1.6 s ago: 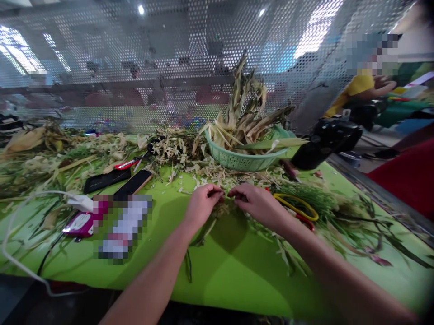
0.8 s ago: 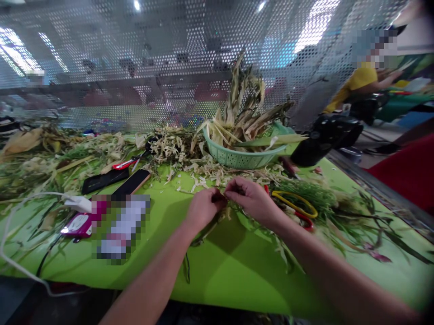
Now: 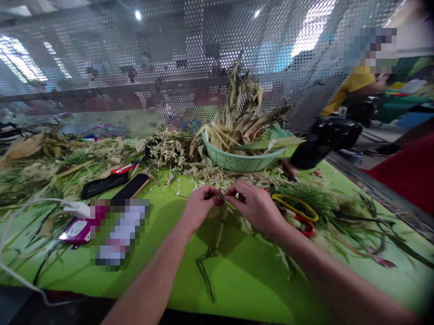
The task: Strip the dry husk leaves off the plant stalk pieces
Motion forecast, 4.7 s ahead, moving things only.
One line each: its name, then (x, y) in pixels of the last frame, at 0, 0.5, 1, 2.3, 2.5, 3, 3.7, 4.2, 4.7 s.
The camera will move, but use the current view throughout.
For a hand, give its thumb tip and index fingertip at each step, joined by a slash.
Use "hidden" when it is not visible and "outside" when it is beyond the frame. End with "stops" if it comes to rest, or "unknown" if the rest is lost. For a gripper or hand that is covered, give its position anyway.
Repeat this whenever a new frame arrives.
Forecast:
thin plant stalk with dry husk leaves: (223, 207) (225, 207) (223, 207) (223, 207) (222, 205) (222, 204) (221, 201) (220, 194) (216, 203)
left hand: (224, 198)/(221, 195) (223, 203)/(221, 197) (217, 198)/(225, 198) (218, 196)/(225, 195) (217, 195)/(223, 194) (218, 195)/(224, 194) (216, 192)/(218, 190) (214, 189)/(211, 188) (216, 192)/(211, 191)

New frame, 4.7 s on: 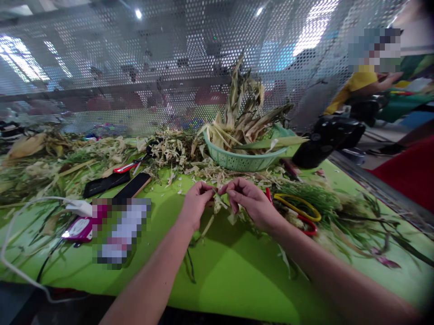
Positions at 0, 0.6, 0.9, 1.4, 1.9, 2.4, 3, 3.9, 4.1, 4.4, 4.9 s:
thin plant stalk with dry husk leaves: (218, 202) (220, 205) (221, 206) (224, 207) (224, 207) (224, 209) (226, 209) (222, 207) (222, 207) (221, 207) (219, 202)
left hand: (217, 191)/(213, 190) (217, 189)/(214, 191) (221, 194)/(220, 192) (225, 198)/(223, 197) (224, 194)/(220, 193) (224, 197)/(223, 194) (225, 197)/(224, 194) (218, 195)/(222, 192) (218, 195)/(222, 195) (221, 198)/(221, 197) (218, 194)/(213, 197)

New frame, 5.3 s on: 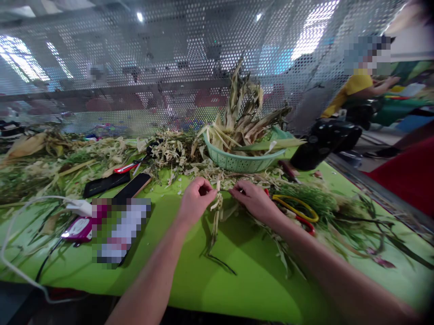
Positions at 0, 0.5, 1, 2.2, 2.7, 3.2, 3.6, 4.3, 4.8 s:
thin plant stalk with dry husk leaves: (219, 200) (223, 202) (221, 205) (219, 203) (220, 202) (219, 196) (221, 196) (212, 194) (209, 190)
left hand: (218, 191)/(213, 194) (217, 185)/(214, 191) (217, 187)/(213, 193) (226, 206)/(223, 198) (224, 203)/(225, 194) (220, 193)/(220, 197) (219, 191)/(219, 195) (213, 189)/(214, 190) (209, 188)/(211, 187)
right hand: (231, 190)/(236, 196) (236, 183)/(239, 189) (231, 188)/(233, 195) (227, 191)/(228, 197) (223, 200)/(226, 203) (225, 196)/(228, 199) (249, 191)/(249, 192) (282, 207)/(281, 197) (279, 222)/(273, 194)

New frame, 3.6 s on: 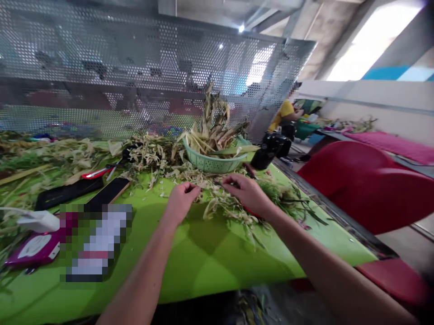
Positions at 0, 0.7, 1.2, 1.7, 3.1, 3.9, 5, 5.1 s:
thin plant stalk with dry husk leaves: (203, 192) (196, 190) (193, 188) (193, 187) (187, 186) (188, 186) (189, 191) (188, 190)
scissors with red and yellow handles: (253, 211) (256, 199) (252, 200) (237, 212) (243, 211) (235, 214) (241, 222) (241, 222)
left hand: (203, 188)/(201, 192) (197, 186)/(198, 187) (194, 185)/(195, 185) (193, 185)/(194, 185) (188, 181)/(189, 182) (189, 185)/(189, 175) (199, 186)/(197, 191) (194, 181)/(196, 185)
right hand: (225, 186)/(225, 187) (248, 197)/(247, 190) (249, 206)/(242, 187) (232, 216)/(228, 198) (236, 210)/(235, 196) (241, 216)/(233, 202) (203, 194)/(201, 197) (204, 191)/(204, 197)

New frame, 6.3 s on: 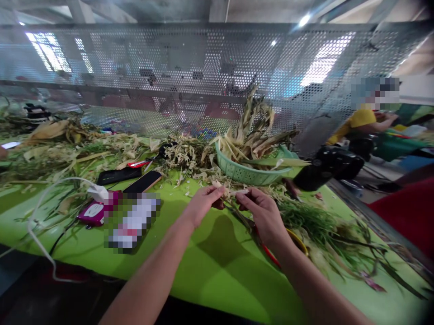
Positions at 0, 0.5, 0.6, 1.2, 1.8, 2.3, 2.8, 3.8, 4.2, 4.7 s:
thin plant stalk with dry husk leaves: (222, 190) (224, 190) (224, 187) (218, 181) (211, 178) (217, 179) (226, 186) (231, 192) (232, 192) (219, 190)
scissors with red and yellow handles: (270, 244) (270, 244) (270, 244) (262, 235) (282, 236) (273, 235) (261, 235) (257, 233) (260, 233) (264, 234)
left hand: (226, 188)/(227, 198) (226, 192)/(223, 194) (224, 190)/(221, 192) (218, 185)/(217, 187) (210, 179)/(211, 181) (216, 183)/(216, 185) (224, 188)/(224, 192) (231, 195)/(229, 198) (231, 196)/(230, 199) (224, 190)/(223, 194)
right hand: (239, 194)/(240, 201) (251, 202)/(246, 200) (260, 216)/(253, 211) (277, 244)/(260, 219) (286, 235)/(274, 222) (281, 240)/(265, 212) (271, 235)/(252, 222) (258, 229)/(245, 219) (257, 228)/(246, 220) (252, 229)/(250, 222)

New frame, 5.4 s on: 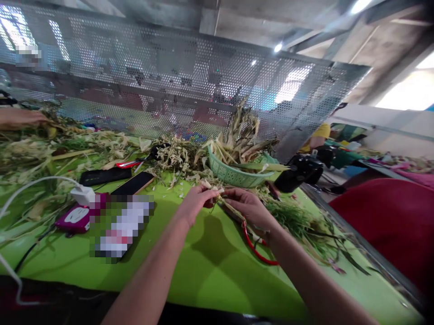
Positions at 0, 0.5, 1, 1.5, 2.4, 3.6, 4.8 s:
thin plant stalk with dry husk leaves: (217, 192) (209, 185) (226, 194) (233, 201) (224, 194) (225, 193) (226, 200)
left hand: (220, 191)/(217, 193) (215, 186)/(213, 188) (229, 196)/(225, 190) (231, 197)/(231, 199) (230, 197)/(225, 198) (230, 200)/(228, 199) (230, 205)/(226, 205)
right hand: (226, 198)/(223, 194) (290, 199)/(288, 195) (237, 194)/(232, 191) (242, 197)/(245, 203) (233, 203)/(233, 205) (235, 201)/(233, 211) (226, 212)/(229, 214)

